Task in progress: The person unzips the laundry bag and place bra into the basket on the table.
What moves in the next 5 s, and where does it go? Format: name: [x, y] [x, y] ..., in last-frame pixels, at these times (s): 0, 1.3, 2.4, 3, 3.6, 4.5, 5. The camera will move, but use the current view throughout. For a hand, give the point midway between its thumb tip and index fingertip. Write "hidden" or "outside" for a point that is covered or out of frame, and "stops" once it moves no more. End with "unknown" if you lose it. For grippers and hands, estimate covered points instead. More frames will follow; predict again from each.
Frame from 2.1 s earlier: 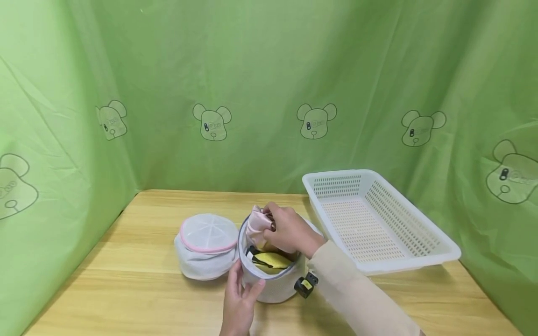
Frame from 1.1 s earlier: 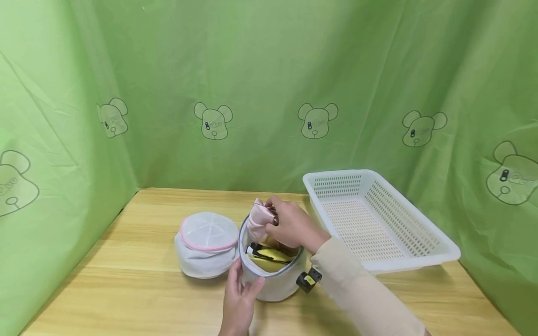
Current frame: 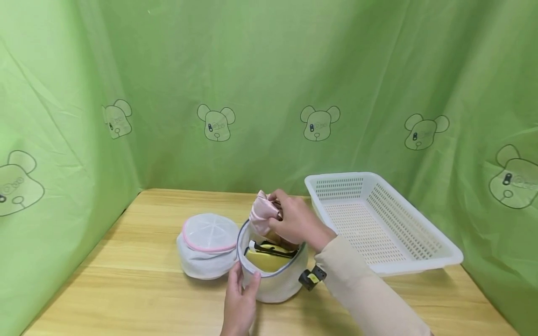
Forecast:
pink satin garment: [266, 214] [273, 202] [288, 195] [310, 192] [327, 192] [345, 198] [353, 205]
right hand: [282, 209] [291, 197] [308, 190] [331, 187] [347, 187] [365, 190] [372, 196]

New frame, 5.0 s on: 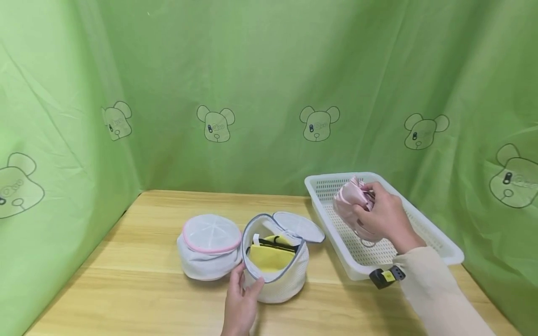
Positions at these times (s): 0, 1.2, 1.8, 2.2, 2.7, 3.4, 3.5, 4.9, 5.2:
pink satin garment: [352, 205] [364, 218] [367, 221] [368, 223] [368, 225] [368, 228] [367, 227] [357, 244] [357, 244]
right hand: [371, 197] [382, 208] [385, 212] [386, 215] [386, 218] [385, 218] [384, 218] [372, 212] [366, 212]

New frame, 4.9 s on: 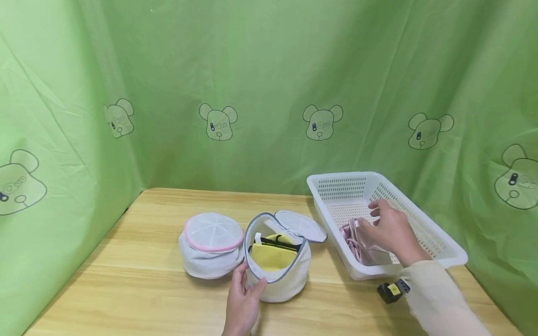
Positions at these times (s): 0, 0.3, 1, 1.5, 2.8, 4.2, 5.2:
right hand: [375, 212] [369, 212] [356, 213] [344, 214] [310, 224] [286, 242] [283, 260]

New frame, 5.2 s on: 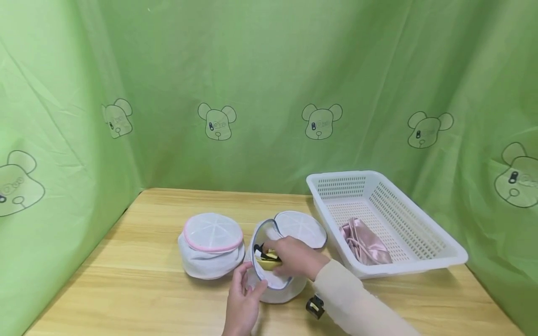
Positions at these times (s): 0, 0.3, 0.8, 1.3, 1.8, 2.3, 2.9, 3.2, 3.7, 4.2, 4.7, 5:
yellow garment with black straps: [268, 259] [269, 258] [267, 256] [267, 252] [267, 249] [267, 245] [268, 244] [268, 243] [268, 240] [268, 237] [272, 233] [274, 230]
right hand: [282, 260] [283, 258] [285, 251] [286, 245] [288, 239] [289, 230] [289, 225] [290, 223] [290, 222] [291, 219] [295, 215] [297, 211]

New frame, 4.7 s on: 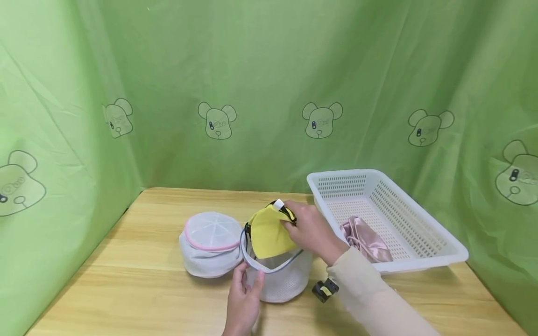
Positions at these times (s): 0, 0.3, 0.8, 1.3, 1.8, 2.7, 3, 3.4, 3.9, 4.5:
yellow garment with black straps: [272, 231] [274, 229] [277, 224] [279, 219] [283, 215] [292, 208] [298, 205] [306, 202] [318, 198] [331, 196]
right hand: [296, 214] [297, 210] [300, 204] [303, 205] [309, 203] [320, 198] [326, 196] [335, 194] [348, 190] [362, 190]

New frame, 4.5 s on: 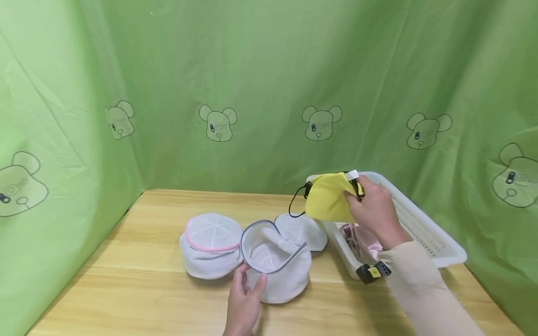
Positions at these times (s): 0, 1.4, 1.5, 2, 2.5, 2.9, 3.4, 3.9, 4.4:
yellow garment with black straps: [330, 198] [353, 199] [355, 199] [362, 202] [370, 202] [377, 205] [382, 209] [386, 213] [397, 238]
right hand: [361, 191] [386, 191] [388, 192] [398, 190] [407, 191] [414, 193] [419, 197] [423, 200] [415, 199]

